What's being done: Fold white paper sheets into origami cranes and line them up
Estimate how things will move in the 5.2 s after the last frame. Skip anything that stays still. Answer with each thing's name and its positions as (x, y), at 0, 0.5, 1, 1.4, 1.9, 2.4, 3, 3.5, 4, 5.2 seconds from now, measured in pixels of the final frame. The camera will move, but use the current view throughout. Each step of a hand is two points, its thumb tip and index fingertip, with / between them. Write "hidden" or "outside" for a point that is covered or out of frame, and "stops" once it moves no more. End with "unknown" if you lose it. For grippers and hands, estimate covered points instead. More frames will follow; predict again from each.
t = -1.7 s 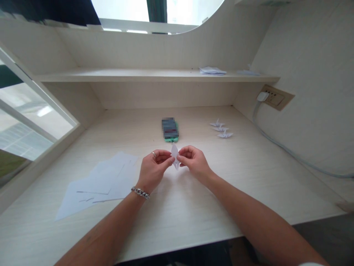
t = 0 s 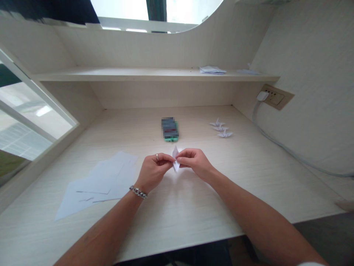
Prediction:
left hand: (176, 162)/(176, 162) (177, 162)/(174, 160) (177, 163)/(174, 160) (176, 161)/(169, 160) (176, 161)/(169, 158) (177, 160)/(168, 157) (177, 160)/(174, 152) (177, 158)/(175, 159) stops
right hand: (177, 160)/(176, 159) (176, 161)/(179, 158) (177, 162)/(179, 160) (175, 161)/(179, 152) (175, 159)/(179, 153) (176, 158)/(179, 152) (178, 154)/(183, 151) (177, 154)/(177, 155) (177, 161)/(177, 158) (174, 158)/(174, 159)

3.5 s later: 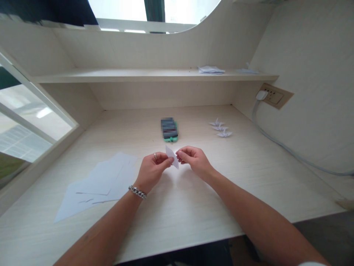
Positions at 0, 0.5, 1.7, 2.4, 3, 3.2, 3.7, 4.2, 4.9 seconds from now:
left hand: (176, 159)/(174, 160) (176, 163)/(175, 160) (175, 160)/(174, 159) (173, 158)/(171, 159) (176, 159)/(173, 161) (178, 161)/(176, 162) (171, 156)/(168, 153) (172, 158)/(166, 154) (174, 157)/(171, 154)
right hand: (176, 154)/(176, 156) (176, 161)/(176, 159) (173, 159)/(173, 160) (172, 159)/(173, 162) (174, 159)/(177, 164) (174, 159)/(175, 161) (172, 158)/(175, 160) (174, 157)/(175, 159) (174, 159)/(174, 156)

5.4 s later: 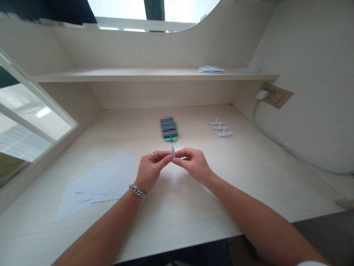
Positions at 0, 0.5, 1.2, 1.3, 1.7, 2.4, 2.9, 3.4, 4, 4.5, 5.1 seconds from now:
white origami paper crane: (173, 153) (173, 156) (173, 157) (173, 157) (173, 158) (175, 155) (175, 159) (173, 158) (174, 159) (173, 159) (174, 163)
left hand: (172, 157)/(172, 154) (174, 157)/(172, 156) (174, 159)/(168, 156) (174, 159)/(168, 155) (173, 160)/(169, 155) (174, 159)/(170, 154) (176, 161)/(178, 155) (174, 158)/(174, 158) (176, 158)/(176, 159) (175, 157)/(174, 161) (176, 160)/(175, 165)

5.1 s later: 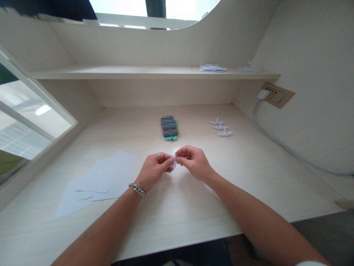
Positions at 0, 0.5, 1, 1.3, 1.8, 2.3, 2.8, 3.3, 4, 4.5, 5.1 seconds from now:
left hand: (176, 159)/(175, 165) (177, 160)/(175, 164) (178, 163)/(176, 168) (177, 163)/(175, 168) (178, 164)/(176, 169) (178, 163)/(176, 167) (176, 156)/(174, 158) (174, 156)/(173, 158) (178, 157)/(176, 155) (176, 159)/(170, 154) (177, 158)/(175, 161)
right hand: (176, 159)/(176, 156) (178, 160)/(177, 158) (180, 162)/(177, 162) (180, 162)/(177, 163) (180, 163)/(178, 167) (180, 161)/(179, 167) (179, 158)/(174, 159) (175, 157)/(175, 160) (178, 155)/(178, 159) stops

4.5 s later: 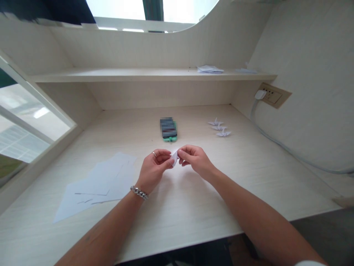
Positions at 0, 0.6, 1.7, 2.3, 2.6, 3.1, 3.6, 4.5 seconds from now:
left hand: (176, 160)/(170, 155) (176, 158)/(174, 162) (173, 161)/(173, 160) (170, 161)/(173, 162) (168, 161)/(169, 160) (169, 158)/(168, 158) (172, 161)/(174, 162) (175, 161)/(170, 168)
right hand: (177, 152)/(177, 157) (177, 154)/(175, 159) (177, 159)/(173, 159) (179, 161)/(177, 166) (171, 161)/(176, 163) (174, 159)/(174, 161) (179, 161)/(177, 163) (175, 159)/(177, 166)

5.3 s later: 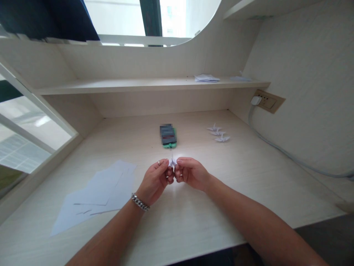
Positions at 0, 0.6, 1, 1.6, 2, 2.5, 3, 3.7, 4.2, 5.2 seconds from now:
white origami paper crane: (173, 163) (174, 167) (174, 169) (174, 164) (175, 165) (174, 162) (182, 155) (175, 156) (175, 156) (193, 149)
left hand: (171, 161)/(170, 169) (174, 165)/(170, 175) (175, 167)/(169, 176) (170, 164)/(169, 172) (170, 164)/(168, 173) (168, 162)/(166, 172) (165, 160)/(161, 168) (169, 160)/(166, 167) (172, 161)/(171, 167) (174, 166)/(172, 171)
right hand: (177, 162)/(177, 170) (176, 166)/(177, 173) (175, 168)/(177, 176) (181, 162)/(180, 170) (183, 161)/(184, 171) (190, 148)/(189, 164) (186, 155)/(189, 159) (188, 149)/(192, 157) (178, 161)/(179, 160) (197, 150)/(197, 153)

